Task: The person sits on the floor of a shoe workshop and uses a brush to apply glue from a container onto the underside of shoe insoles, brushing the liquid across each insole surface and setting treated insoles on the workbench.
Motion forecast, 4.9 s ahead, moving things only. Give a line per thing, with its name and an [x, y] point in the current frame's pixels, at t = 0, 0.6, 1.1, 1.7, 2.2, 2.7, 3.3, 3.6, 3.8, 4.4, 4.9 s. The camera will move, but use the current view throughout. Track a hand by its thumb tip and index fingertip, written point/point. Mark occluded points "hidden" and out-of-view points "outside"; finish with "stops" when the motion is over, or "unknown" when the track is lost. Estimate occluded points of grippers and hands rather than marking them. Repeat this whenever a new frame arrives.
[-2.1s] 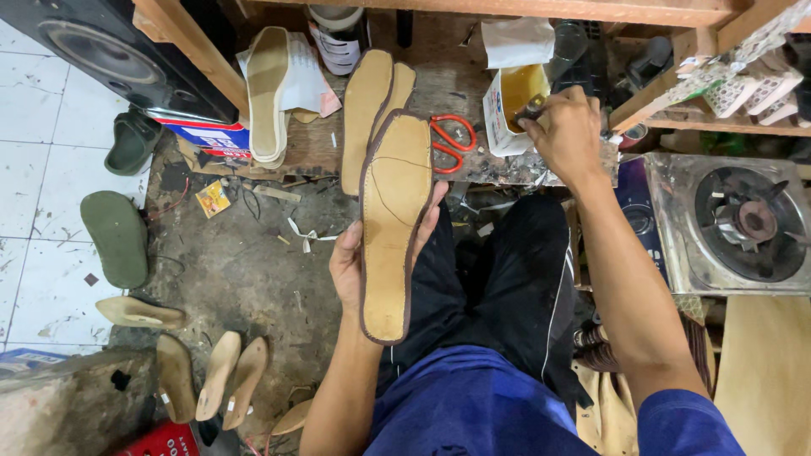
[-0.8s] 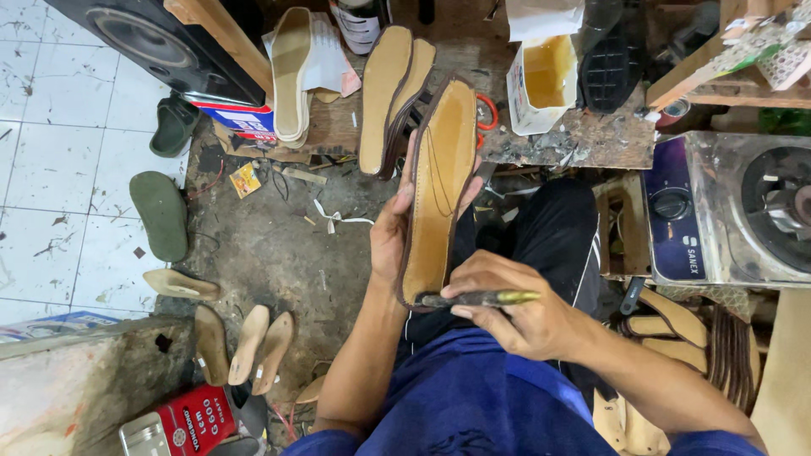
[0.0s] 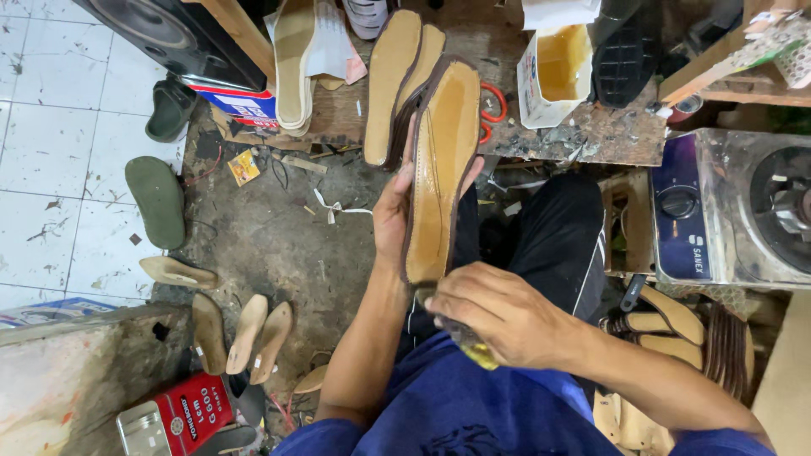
glue brush with yellow-tipped handle: [459, 331] [577, 66] [640, 150] [632, 165] [578, 215] [519, 287] [507, 344] [532, 340] [519, 336] [613, 66] [625, 61]
tan insole with brown edging and loose thread: [440, 172] [429, 210] [470, 205] [497, 215] [484, 193] [450, 178] [440, 181] [430, 176] [421, 164] [379, 142] [407, 233]
left hand: [407, 168]/[419, 112] [399, 194]/[417, 151] [445, 200]/[463, 144] [466, 221]/[487, 150] [427, 187]/[475, 139] [425, 183]/[433, 117] [423, 173]/[428, 119] [407, 169]/[414, 111] [397, 169]/[404, 106] [338, 199]/[388, 142] [378, 220]/[409, 164]
right hand: [456, 309]/[444, 286] [570, 82]/[588, 77] [582, 153]/[591, 137] [573, 160]/[581, 146] [520, 211]/[529, 196] [479, 279]/[481, 265] [478, 320]/[466, 296] [483, 315]/[479, 288] [483, 292]/[481, 286] [594, 81]/[603, 69] [603, 83]/[618, 82]

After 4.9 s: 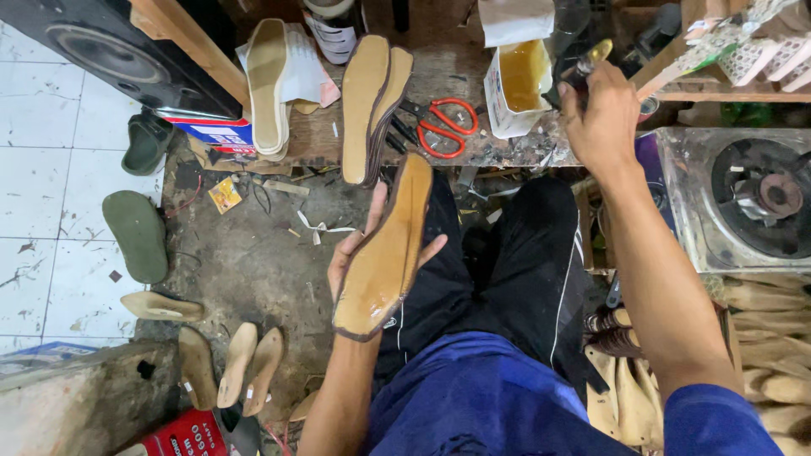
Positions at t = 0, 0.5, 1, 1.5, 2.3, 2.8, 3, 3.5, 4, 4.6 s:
glue brush with yellow-tipped handle: [578, 72] [571, 120] [503, 240] [499, 320] [504, 333] [473, 290] [515, 224] [452, 324] [478, 339] [544, 198]
tan insole with brown edging and loose thread: [387, 248] [449, 248] [443, 212] [408, 196] [384, 173] [410, 173] [425, 193] [396, 172] [382, 176] [406, 177]
left hand: [357, 238]/[384, 182] [419, 256]/[464, 176] [396, 199]/[440, 151] [382, 198]/[391, 137] [360, 188]/[352, 119] [379, 209]/[393, 126] [385, 225]/[419, 135] [365, 194]/[378, 114] [354, 197]/[350, 123] [373, 196]/[396, 120]
right hand: [561, 93]/[574, 92] [530, 141]/[526, 130] [468, 257]/[463, 242] [464, 311]/[459, 296] [453, 309]/[458, 302] [452, 279]/[446, 265] [481, 211]/[479, 198] [433, 301]/[433, 287] [441, 305]/[448, 298] [555, 207]/[541, 195]

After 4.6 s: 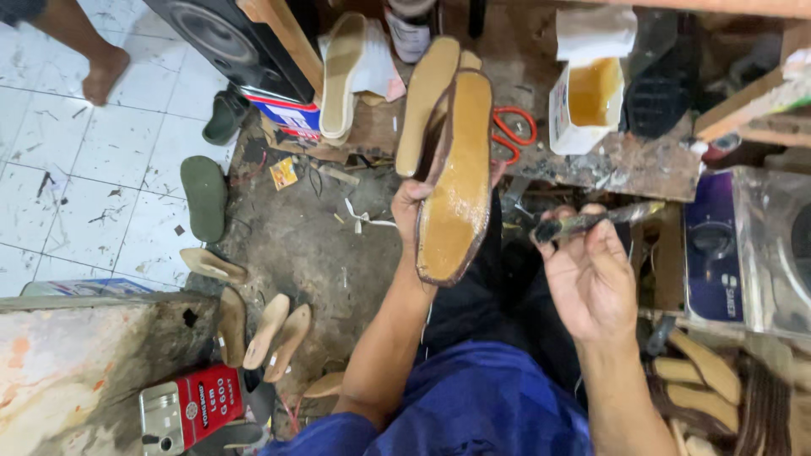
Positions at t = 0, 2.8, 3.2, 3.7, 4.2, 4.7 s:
glue brush with yellow-tipped handle: [596, 219] [647, 227] [670, 240] [663, 207] [620, 98] [648, 102]
tan insole with brown edging: [423, 104] [423, 104] [423, 93] [430, 110] [419, 240] [441, 247]
left hand: [422, 190]/[457, 121] outside [431, 106]/[419, 78] [437, 136]/[424, 115] [395, 247]/[405, 189] [415, 230]/[438, 182]
right hand: [606, 230]/[593, 215] [645, 229]/[632, 208] [664, 244]/[661, 222] [647, 203]/[643, 188] [605, 109]/[618, 100] [627, 118]/[646, 115]

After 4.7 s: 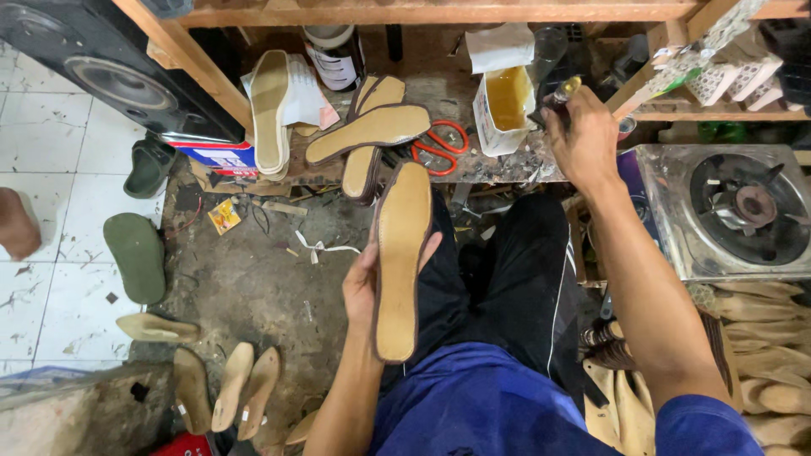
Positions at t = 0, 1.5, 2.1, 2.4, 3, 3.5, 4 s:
glue brush with yellow-tipped handle: [555, 101] [491, 332] [443, 331] [565, 111] [548, 101] [554, 153] [559, 183]
tan insole with brown edging: [400, 261] [393, 204] [400, 197] [386, 213] [384, 253] [429, 246] [441, 250]
left hand: [373, 248]/[386, 199] [372, 186]/[367, 137] [374, 182]/[381, 148] [340, 197]/[374, 166] [351, 255]/[372, 209] [399, 270]/[433, 198] [416, 281]/[447, 202]
right hand: [541, 118]/[556, 113] [445, 323]/[439, 303] [426, 323]/[415, 305] [534, 129]/[535, 119] [539, 118]/[558, 116] [515, 154]/[517, 140] [514, 177]/[521, 163]

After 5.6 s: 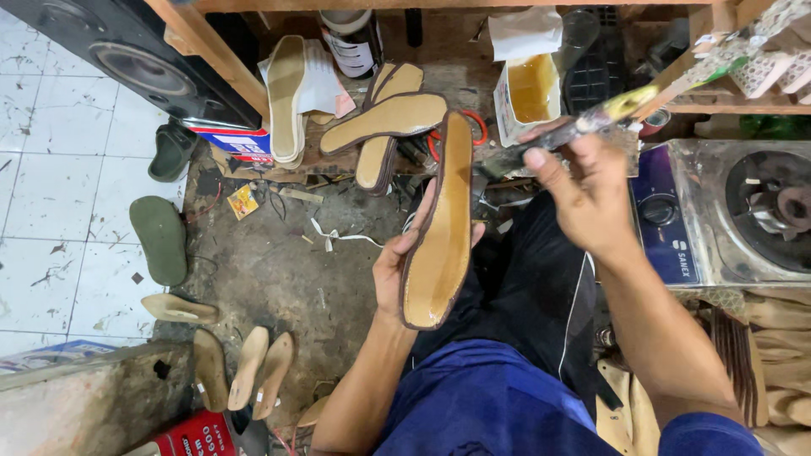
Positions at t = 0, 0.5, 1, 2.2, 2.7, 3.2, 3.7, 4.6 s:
glue brush with yellow-tipped handle: [570, 129] [511, 230] [513, 276] [486, 277] [473, 302] [473, 335] [465, 309] [566, 200]
tan insole with brown edging: [442, 222] [452, 201] [414, 190] [410, 187] [399, 185] [375, 169] [394, 172] [397, 178]
left hand: [410, 236]/[439, 181] [399, 206]/[450, 168] [386, 203]/[409, 141] [399, 202]/[411, 142] [379, 206]/[387, 146] [350, 205]/[356, 140] [363, 220]/[388, 142] [370, 190]/[383, 133]
right hand: [532, 151]/[528, 140] [477, 248]/[472, 234] [475, 269]/[471, 257] [463, 270]/[458, 259] [451, 277]/[447, 272] [443, 322]/[439, 312] [447, 300]/[442, 290] [572, 214]/[555, 208]

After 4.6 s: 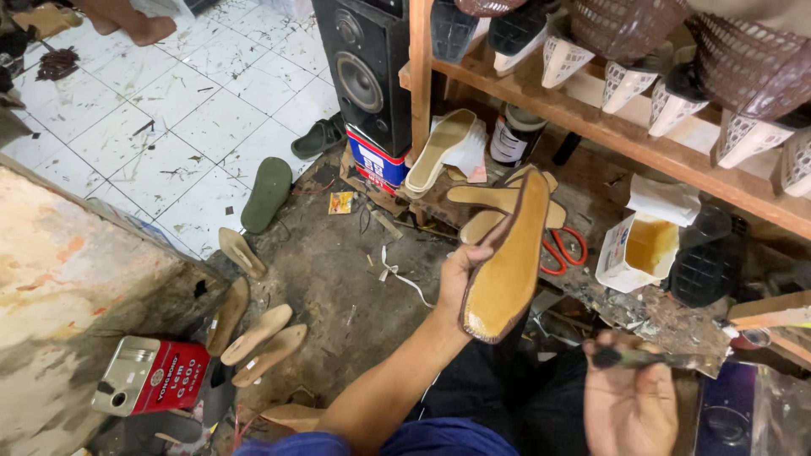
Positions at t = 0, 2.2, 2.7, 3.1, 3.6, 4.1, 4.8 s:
glue brush with yellow-tipped handle: [653, 360] outside [803, 439] outside outside outside outside
right hand: [653, 376]/[637, 361] outside/[789, 446] [803, 448]/[792, 418] outside outside outside outside

